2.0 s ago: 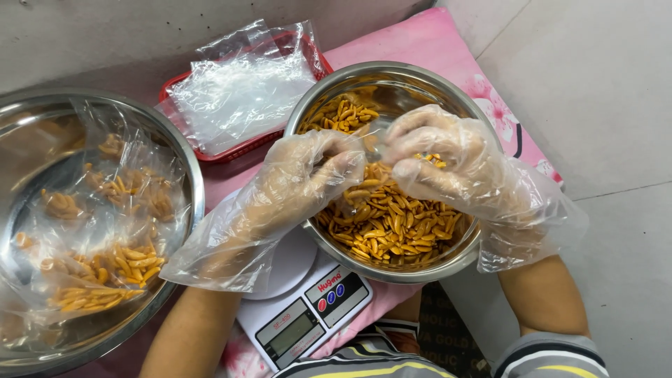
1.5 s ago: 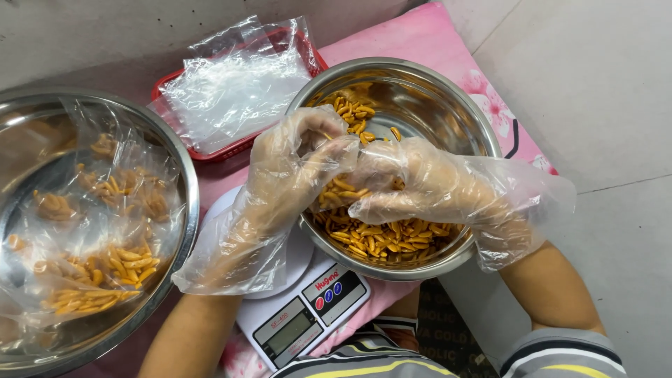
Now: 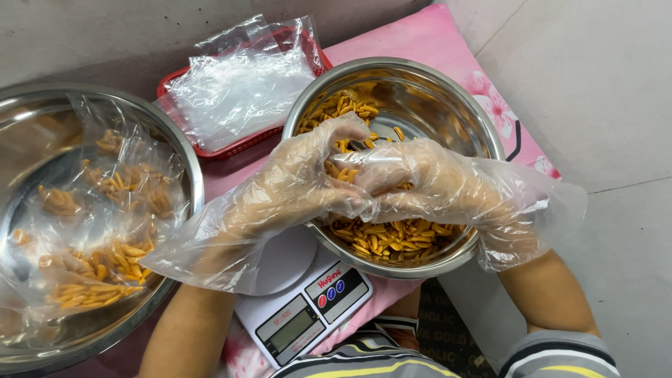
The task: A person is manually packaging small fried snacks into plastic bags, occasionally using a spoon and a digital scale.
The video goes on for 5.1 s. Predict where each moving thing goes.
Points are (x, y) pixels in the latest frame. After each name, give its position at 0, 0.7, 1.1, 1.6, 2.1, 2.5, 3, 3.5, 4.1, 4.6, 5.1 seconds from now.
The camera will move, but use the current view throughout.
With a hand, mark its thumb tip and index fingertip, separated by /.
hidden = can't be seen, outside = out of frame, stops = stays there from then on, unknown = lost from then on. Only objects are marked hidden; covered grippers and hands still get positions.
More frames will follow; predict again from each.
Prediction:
small clear plastic bag of snacks: (349, 168) (349, 158) (374, 162) (371, 125) (366, 136) (369, 140) (367, 137) (367, 142) (353, 188) (230, 231) (72, 257)
left hand: (363, 202)/(368, 141) (360, 184)/(355, 139) (367, 177)/(372, 154) (356, 151)/(358, 164) (360, 149)/(361, 139) (349, 143)/(350, 143) (363, 157)/(354, 164) (347, 152)/(348, 164) (344, 186)/(336, 190) (179, 203)/(186, 195) (83, 275)/(52, 219)
right hand: (367, 211)/(351, 204) (413, 193)/(408, 176) (396, 142)/(394, 146) (396, 128)/(397, 104) (375, 148)/(378, 139) (382, 139)/(382, 146) (365, 158)/(363, 153) (387, 127)/(390, 147) (357, 151)/(369, 153) (264, 161)/(284, 184) (86, 230)/(113, 218)

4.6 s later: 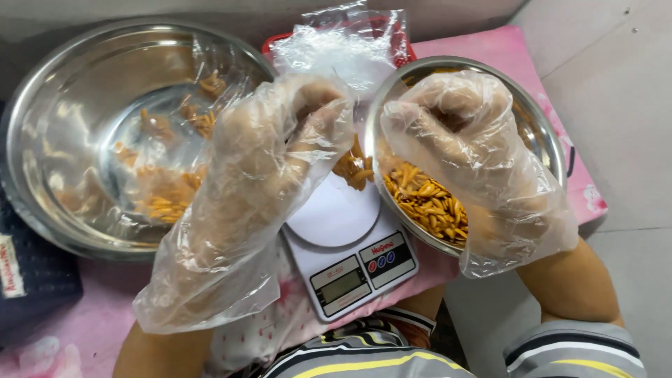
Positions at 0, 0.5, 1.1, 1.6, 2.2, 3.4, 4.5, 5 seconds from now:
small clear plastic bag of snacks: (358, 155) (223, 149) (193, 108) (176, 149) hidden hidden hidden hidden
small clear plastic bag of snacks: hidden hidden hidden hidden (156, 128) (445, 148) (481, 144) (514, 153)
left hand: (348, 110)/(347, 109) (230, 165)/(215, 114) (132, 141)/(105, 114) (103, 128)/(86, 118) (157, 117)/(120, 113) (441, 144)/(427, 143) (474, 149)/(486, 130) (514, 136)/(506, 142)
right hand: (394, 105)/(404, 130) (246, 126)/(261, 125) (211, 44)/(214, 49) (185, 107)/(186, 103) (246, 63)/(248, 56) (463, 144)/(454, 115) (465, 161)/(488, 136) (500, 198)/(524, 178)

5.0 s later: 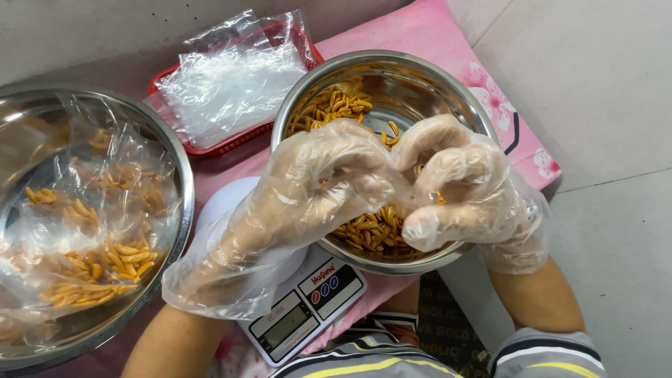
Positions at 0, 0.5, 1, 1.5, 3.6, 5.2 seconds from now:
small clear plastic bag of snacks: (404, 187) (374, 212) (369, 192) (365, 175) (353, 175) (336, 151)
left hand: (382, 184)/(391, 178) (392, 173)/(394, 169) (393, 176)/(394, 132) (361, 201)/(373, 144) (354, 205)/(362, 143) (348, 160)/(340, 127)
right hand: (406, 234)/(429, 205) (406, 251)/(391, 224) (379, 208)/(355, 177) (387, 201)/(386, 185) (374, 215)/(341, 210) (424, 167)/(418, 140)

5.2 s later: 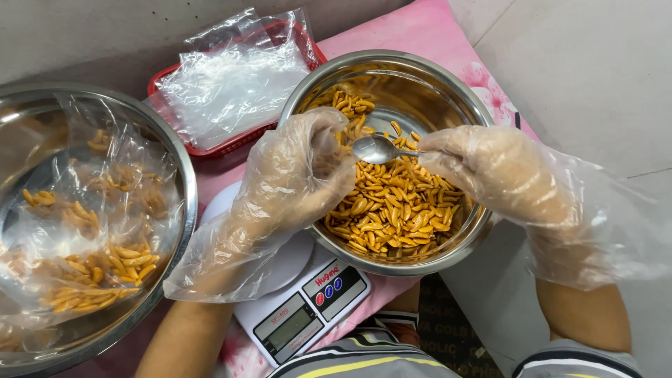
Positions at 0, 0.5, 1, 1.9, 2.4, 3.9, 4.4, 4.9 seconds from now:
small clear plastic bag of snacks: (338, 152) (346, 151) (346, 153) (352, 153) (340, 141) (349, 151) (347, 151) (344, 148)
metal spoon: (393, 151) (405, 142) (412, 210) (416, 200) (376, 215) (403, 162) (403, 209) (470, 200)
left hand: (350, 161)/(342, 128) (360, 162)/(346, 126) (355, 162)/(326, 156) (358, 167)/(345, 136) (346, 157)/(331, 114) stops
right hand: (426, 168)/(420, 140) (430, 163)/(435, 147) (458, 217)/(435, 209) (466, 218)/(428, 204) (429, 216)/(389, 208) (429, 180)/(421, 164) (454, 245)/(416, 221) (546, 181)/(491, 208)

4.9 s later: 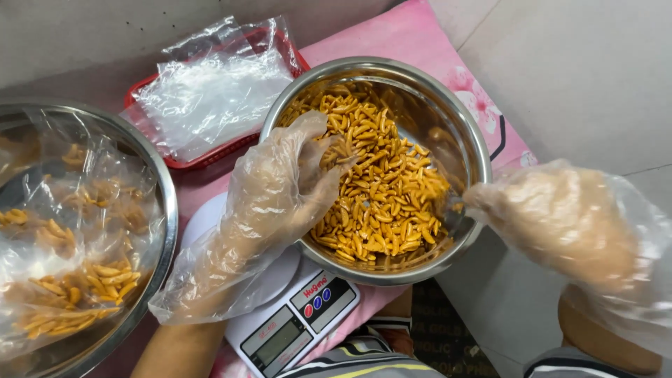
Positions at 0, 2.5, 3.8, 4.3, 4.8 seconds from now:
small clear plastic bag of snacks: (330, 155) (333, 159) (333, 170) stops
metal spoon: (459, 203) hidden (386, 159) (389, 148) (391, 142)
left hand: (339, 170)/(319, 120) (335, 171)/(316, 121) (346, 178)/(326, 124) (347, 179)/(327, 122) (343, 184)/(321, 115)
right hand: (533, 182)/(480, 211) (384, 179)/(385, 176) (444, 153)/(429, 155) (445, 151)/(430, 149) (431, 140)/(431, 135)

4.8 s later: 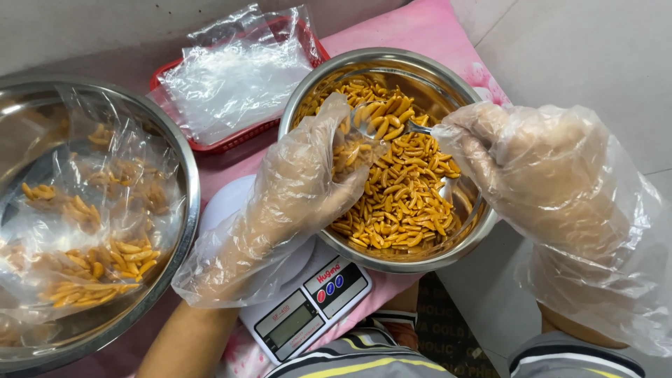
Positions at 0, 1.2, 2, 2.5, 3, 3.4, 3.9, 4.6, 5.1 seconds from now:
small clear plastic bag of snacks: (353, 153) (345, 161) (342, 147) (344, 148) (359, 173) (369, 142) (371, 133) (376, 141) (363, 148)
metal spoon: (410, 127) (394, 137) (441, 120) (403, 163) hidden hidden hidden hidden hidden
left hand: (359, 167)/(341, 98) (365, 158)/(348, 101) (355, 160)/(340, 100) (344, 183)/(384, 146) (313, 145)/(357, 142) (366, 167)/(381, 160) (361, 159)/(351, 161) (367, 167)/(356, 153) (354, 164)/(348, 173)
right hand: (449, 125)/(450, 121) (442, 144)/(444, 139) (484, 129)/(475, 133) (418, 173)/(413, 162) (376, 162)/(364, 146) (394, 119)/(391, 133) (377, 156)/(376, 149) (368, 173)/(348, 161) (378, 171)/(393, 185)

